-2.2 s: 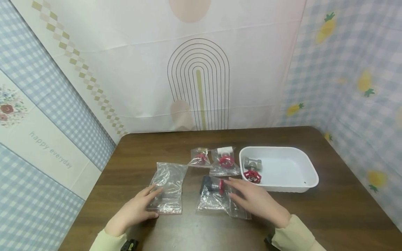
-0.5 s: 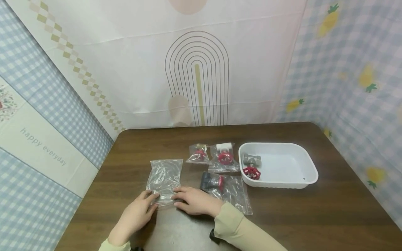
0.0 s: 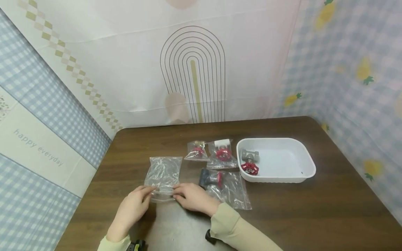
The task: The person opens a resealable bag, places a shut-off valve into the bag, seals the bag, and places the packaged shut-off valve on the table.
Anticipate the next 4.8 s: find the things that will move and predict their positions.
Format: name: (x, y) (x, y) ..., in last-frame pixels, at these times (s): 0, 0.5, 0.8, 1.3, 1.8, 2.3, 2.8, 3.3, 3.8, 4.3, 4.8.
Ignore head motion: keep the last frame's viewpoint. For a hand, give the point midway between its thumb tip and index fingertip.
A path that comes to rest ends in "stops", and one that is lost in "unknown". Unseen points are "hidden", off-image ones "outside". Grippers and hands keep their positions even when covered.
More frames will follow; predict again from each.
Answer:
clear resealable plastic bag: (163, 178) (161, 157) (168, 156) (183, 149) (188, 155) (190, 166) (184, 178) (168, 169) (160, 171) (161, 177) (164, 178)
left hand: (156, 190) (156, 171) (165, 166) (181, 155) (194, 165) (190, 173) (197, 173) (176, 159) (166, 160) (166, 164) (169, 166)
right hand: (174, 193) (179, 167) (185, 162) (189, 161) (193, 158) (190, 174) (187, 187) (239, 147) (283, 152) (257, 164) (246, 169)

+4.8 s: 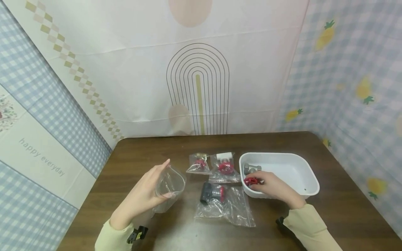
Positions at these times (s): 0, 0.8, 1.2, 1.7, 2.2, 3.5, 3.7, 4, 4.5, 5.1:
clear resealable plastic bag: (166, 190) (168, 193) (170, 193) (172, 193) (183, 193) (190, 206) (191, 208) (193, 209) (196, 209) (198, 197)
steel shut-off valve with red handwheel: (253, 175) (253, 175) (254, 175) (261, 164) (250, 168) (215, 203) (215, 205) (216, 207) (215, 204) (210, 195)
left hand: (172, 178) (175, 181) (176, 181) (179, 181) (191, 182) (210, 192) (212, 195) (214, 197) (216, 197) (215, 189)
right hand: (249, 182) (251, 181) (253, 179) (261, 171) (252, 177) (226, 213) (225, 214) (224, 213) (222, 207) (218, 191)

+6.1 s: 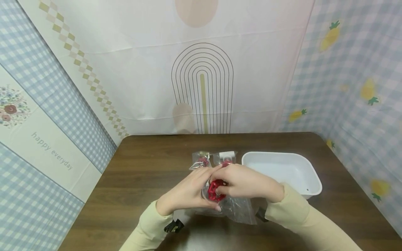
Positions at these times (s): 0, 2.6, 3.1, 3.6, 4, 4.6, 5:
clear resealable plastic bag: (201, 198) (205, 206) (204, 206) (201, 197) (201, 191) (200, 184) (199, 181)
steel shut-off valve with red handwheel: (210, 192) hidden (200, 211) (202, 203) (203, 196) (200, 191) (200, 188)
left hand: (223, 187) (227, 181) (223, 180) (208, 168) (203, 163) (197, 157) (197, 155)

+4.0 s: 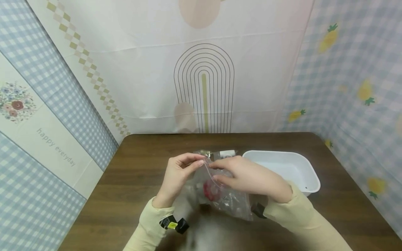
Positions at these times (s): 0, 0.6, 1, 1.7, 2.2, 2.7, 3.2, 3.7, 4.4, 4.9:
clear resealable plastic bag: (202, 187) (201, 180) (201, 177) (201, 175) (203, 178) (199, 179) (200, 181) (198, 182) stops
steel shut-off valve with red handwheel: (205, 192) (201, 187) (201, 184) (201, 181) (203, 184) (200, 184) (200, 186) (198, 187) stops
left hand: (205, 160) (199, 154) (198, 152) (194, 152) (200, 160) (196, 160) stops
right hand: (213, 173) (223, 159) (208, 159) (201, 157) (203, 160) (198, 162) (198, 162) stops

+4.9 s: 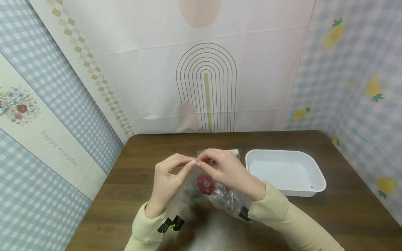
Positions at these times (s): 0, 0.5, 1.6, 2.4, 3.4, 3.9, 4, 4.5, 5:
left hand: (197, 162) (195, 161) (193, 161) (199, 167) (189, 164) (185, 162) stops
right hand: (198, 164) (199, 164) (201, 164) (202, 167) (213, 169) (219, 169) (220, 169) (222, 171) (224, 171)

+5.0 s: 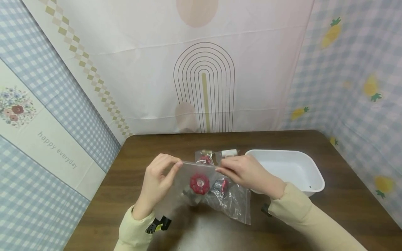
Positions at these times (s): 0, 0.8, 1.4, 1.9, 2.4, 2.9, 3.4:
clear resealable plastic bag: (196, 183) (181, 171) (191, 191) (195, 203) (190, 212) (187, 214) (186, 199)
steel shut-off valve with red handwheel: (196, 190) (181, 173) (191, 190) (193, 194) (187, 203) (181, 206) (182, 192)
left hand: (183, 164) (170, 164) (190, 209) (194, 226) (190, 235) (192, 210) (191, 197)
right hand: (223, 172) (204, 165) (221, 202) (224, 217) (219, 219) (224, 212) (227, 203)

